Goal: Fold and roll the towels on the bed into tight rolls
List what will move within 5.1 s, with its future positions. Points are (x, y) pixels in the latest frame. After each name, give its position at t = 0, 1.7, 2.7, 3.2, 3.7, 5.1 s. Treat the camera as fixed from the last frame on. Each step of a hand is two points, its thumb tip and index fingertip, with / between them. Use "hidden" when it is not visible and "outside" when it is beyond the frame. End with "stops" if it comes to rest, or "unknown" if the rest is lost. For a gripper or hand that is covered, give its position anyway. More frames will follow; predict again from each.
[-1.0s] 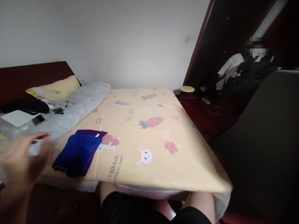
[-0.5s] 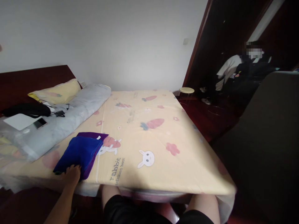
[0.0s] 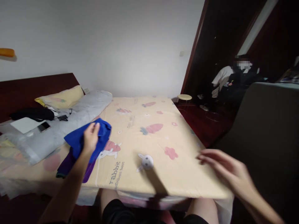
blue towel: (88, 138) (156, 170) (156, 131) (157, 159) (156, 165) (155, 162)
left hand: (97, 124)/(97, 126) (132, 162)/(134, 161) (108, 126)/(109, 127) (111, 166)/(110, 167) unknown
right hand: (206, 159)/(198, 154) (189, 165)/(182, 167) (211, 127)/(212, 124) unknown

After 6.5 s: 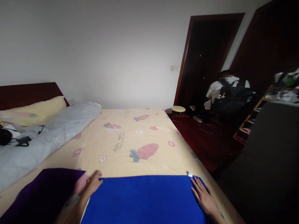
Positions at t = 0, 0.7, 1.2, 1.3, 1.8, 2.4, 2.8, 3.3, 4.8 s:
left hand: (98, 180)/(101, 177) (115, 184)/(114, 174) (121, 189)/(121, 177) (136, 200)/(136, 186) outside/(98, 219) outside/(119, 221) outside outside (116, 187)/(117, 177)
right hand: (192, 190)/(191, 179) (171, 189)/(169, 178) (173, 195)/(175, 183) (157, 204)/(155, 191) outside outside/(174, 222) outside outside (173, 189)/(173, 177)

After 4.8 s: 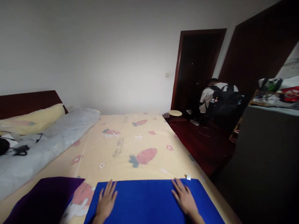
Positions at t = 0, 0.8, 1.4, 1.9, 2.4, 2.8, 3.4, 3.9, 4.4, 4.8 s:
blue towel: (149, 204) (149, 204) (151, 209) (146, 203) (134, 199) (142, 207) (138, 201) (135, 204) (138, 172) (141, 190)
left hand: (117, 194)/(117, 183) (155, 199)/(154, 185) (148, 184)/(149, 178) (133, 164)/(130, 167) (87, 190)/(94, 176) (77, 195)/(84, 175) (73, 186)/(82, 172) (83, 180)/(83, 181) (106, 151)/(105, 154) (108, 214)/(107, 215)

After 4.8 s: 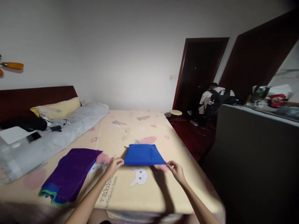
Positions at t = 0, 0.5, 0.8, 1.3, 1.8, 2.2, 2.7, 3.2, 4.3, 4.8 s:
blue towel: (144, 156) (145, 178) stops
left hand: (125, 162)/(124, 164) (120, 202)/(120, 205) (133, 192)/(136, 192) (131, 198)/(132, 185) (138, 198)/(140, 185) (138, 186)/(139, 174) (133, 185)/(132, 174) (142, 176)/(144, 167) (141, 181)/(143, 171) (126, 206)/(133, 195)
right hand: (167, 164)/(168, 166) (173, 203)/(173, 204) (160, 191)/(155, 184) (164, 202)/(166, 189) (152, 198)/(151, 186) (150, 186)/(151, 175) (160, 184)/(161, 175) (144, 179)/(141, 169) (145, 183)/(144, 173) (162, 209)/(159, 195)

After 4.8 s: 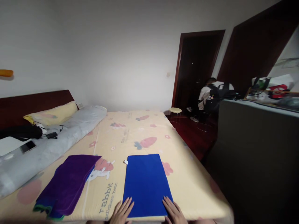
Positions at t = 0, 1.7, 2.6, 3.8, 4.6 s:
left hand: (127, 215)/(134, 202) (122, 195)/(123, 198) (130, 202)/(130, 195) (121, 209)/(128, 202) unknown
right hand: (166, 215)/(162, 200) (171, 193)/(170, 195) (167, 199)/(169, 197) (173, 206)/(166, 199) (171, 198)/(168, 193)

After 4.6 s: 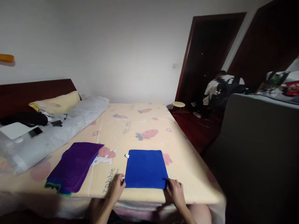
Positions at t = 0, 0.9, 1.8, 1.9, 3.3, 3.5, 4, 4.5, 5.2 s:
blue towel: (146, 169) (147, 169) (147, 174) (147, 173) (147, 177) (147, 175) (147, 175) (147, 176) (147, 180)
right hand: (169, 185)/(167, 180) (167, 191)/(164, 185) (167, 185)/(165, 179) (163, 187)/(160, 181) (169, 183)/(168, 176) (157, 186)/(152, 179) (170, 190)/(163, 179) (170, 187)/(165, 181) (162, 180)/(160, 175)

